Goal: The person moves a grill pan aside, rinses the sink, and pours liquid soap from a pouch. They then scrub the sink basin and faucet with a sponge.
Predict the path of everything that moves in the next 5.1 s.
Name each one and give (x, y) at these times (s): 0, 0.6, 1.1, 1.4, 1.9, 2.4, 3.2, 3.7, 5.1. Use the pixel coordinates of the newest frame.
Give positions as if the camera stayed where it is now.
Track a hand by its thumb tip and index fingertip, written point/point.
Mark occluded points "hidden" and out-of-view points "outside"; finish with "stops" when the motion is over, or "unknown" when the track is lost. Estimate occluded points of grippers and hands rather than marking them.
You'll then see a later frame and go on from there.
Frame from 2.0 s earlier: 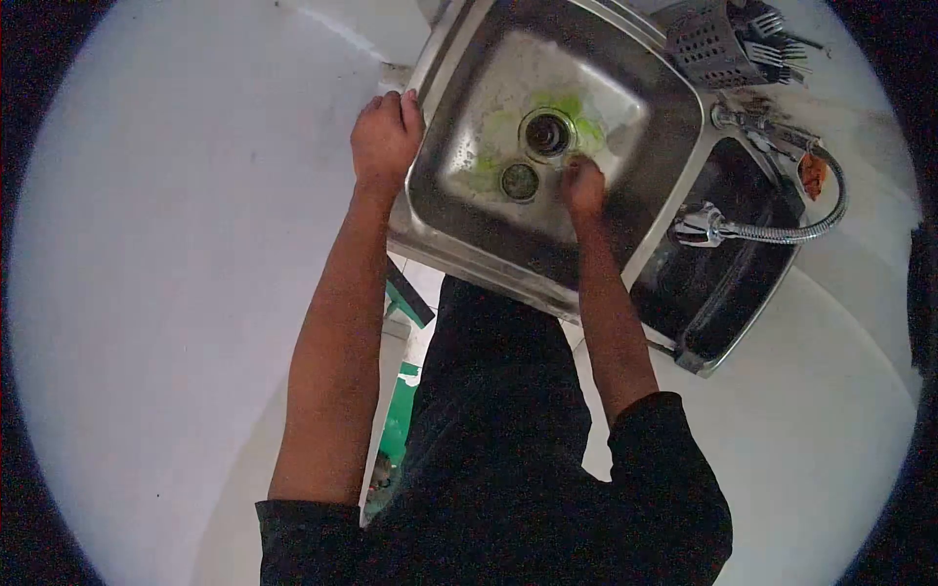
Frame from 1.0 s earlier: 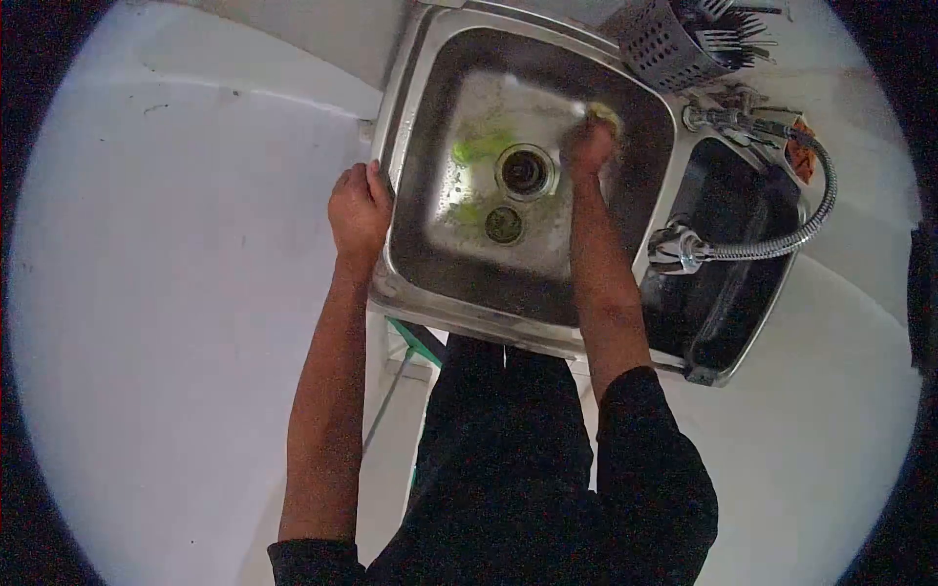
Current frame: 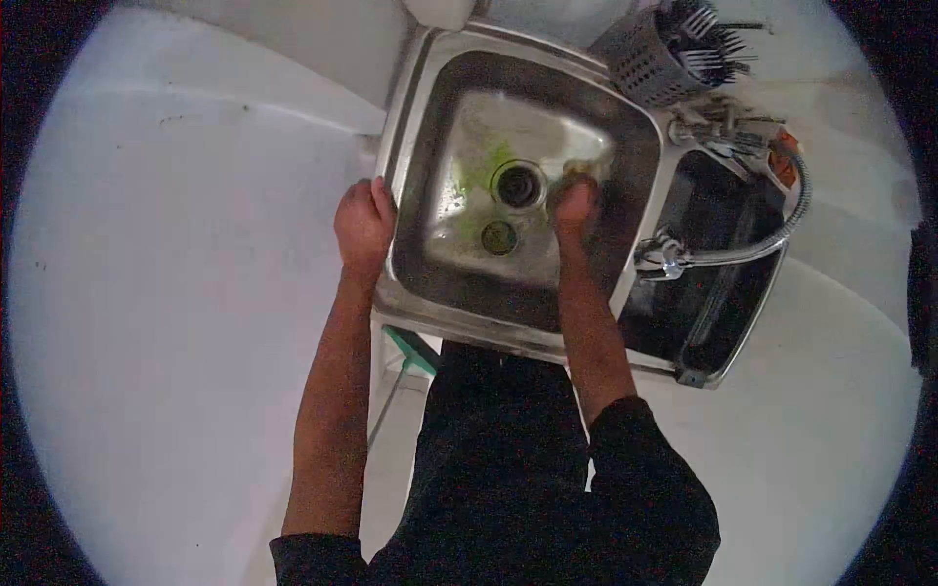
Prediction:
yellow-green sponge: (576, 174) (485, 162) (546, 201) (526, 154) (538, 220) (549, 209) (565, 251) (595, 169) (539, 253)
left hand: (379, 181)/(375, 197) (379, 182)/(373, 196) (379, 182)/(376, 195) (379, 182)/(374, 197) (377, 183)/(375, 195) (379, 181)/(373, 193) (377, 184)/(371, 197) (378, 186)/(371, 194) (376, 186)/(364, 180)
right hand: (558, 176)/(563, 163) (486, 177)/(480, 168) (547, 210)/(542, 199) (520, 172)/(516, 160) (533, 230)/(529, 226) (547, 217)/(541, 208) (560, 260)/(559, 245) (591, 194)/(590, 174) (534, 252)/(532, 256)

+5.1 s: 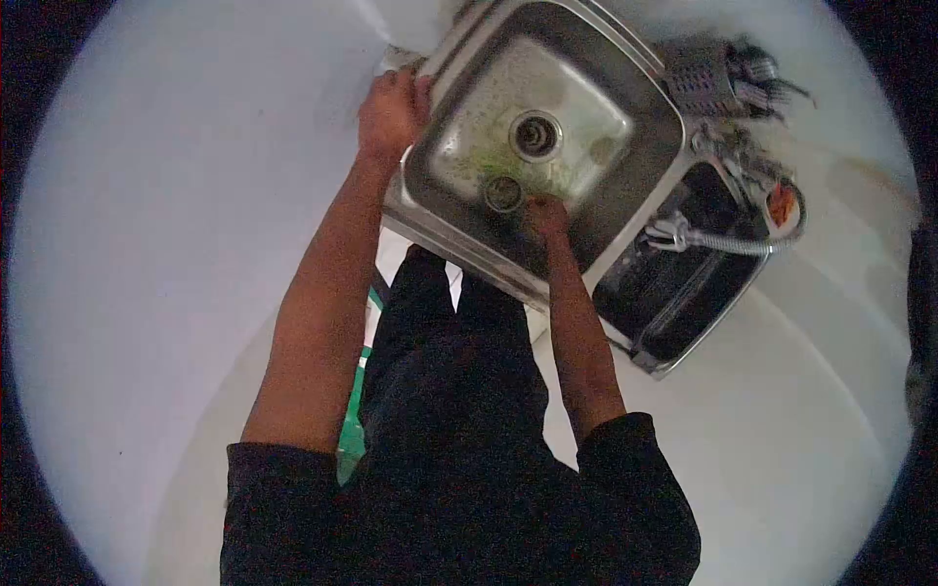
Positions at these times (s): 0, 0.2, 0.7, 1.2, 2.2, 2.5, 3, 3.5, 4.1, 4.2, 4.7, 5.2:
yellow-green sponge: (533, 204) (535, 211) (636, 267) (651, 295) (674, 383) (654, 339) (555, 174) (438, 179) (393, 172) (397, 159) (438, 94) (390, 106)
round metal sink strainer: (503, 193) (503, 193) (503, 180) (597, 233) (692, 289) (692, 279) stops
left hand: (427, 81)/(413, 73) (448, 108)/(449, 86) (504, 221)/(522, 184) (612, 267)/(625, 227) (704, 321)/(726, 311) (601, 265)/(611, 249) (389, 138)/(381, 123) (380, 123)/(379, 121) (370, 107)/(375, 109) (371, 105)/(377, 110) (368, 106)/(371, 116) (368, 109)/(367, 110)
right hand: (530, 201)/(526, 204) (542, 205)/(541, 204) (647, 272)/(641, 269) (661, 298)/(654, 295) (677, 391)/(673, 382) (662, 344)/(657, 341) (540, 187)/(547, 182) (432, 188)/(442, 189) (391, 196)/(392, 186) (391, 182)/(393, 172) (435, 109)/(436, 94) (399, 112)/(403, 108)

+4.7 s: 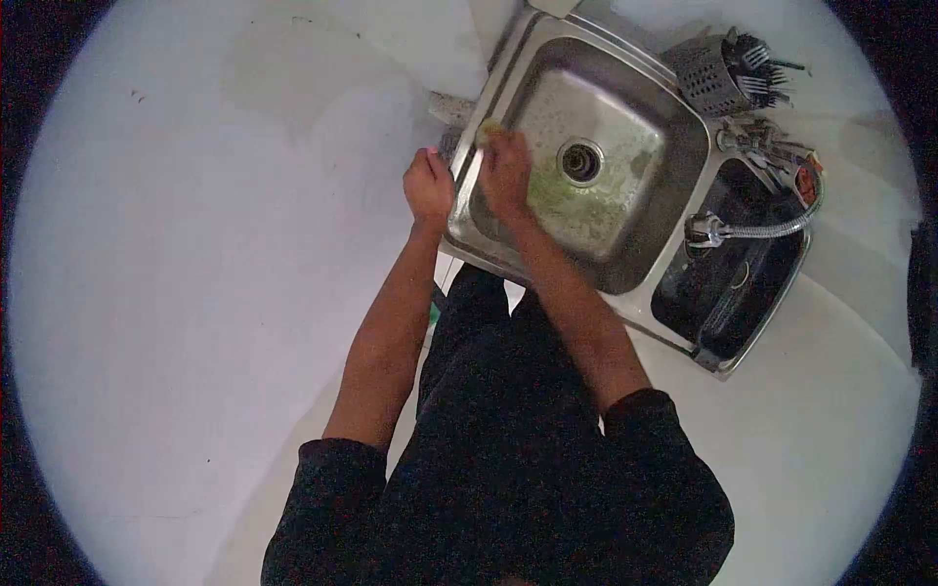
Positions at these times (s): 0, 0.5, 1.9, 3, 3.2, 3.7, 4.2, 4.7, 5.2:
yellow-green sponge: (491, 133) (453, 147) (479, 128) (540, 31) (567, 24) (610, 47) (600, 41) (656, 77) (684, 109)
right hand: (490, 146)/(489, 133) (461, 151)/(463, 148) (481, 130)/(483, 124) (539, 38)/(542, 28) (561, 30)/(568, 21) (599, 55)/(604, 39) (591, 65)/(595, 35) (642, 100)/(659, 76) (665, 123)/(684, 103)

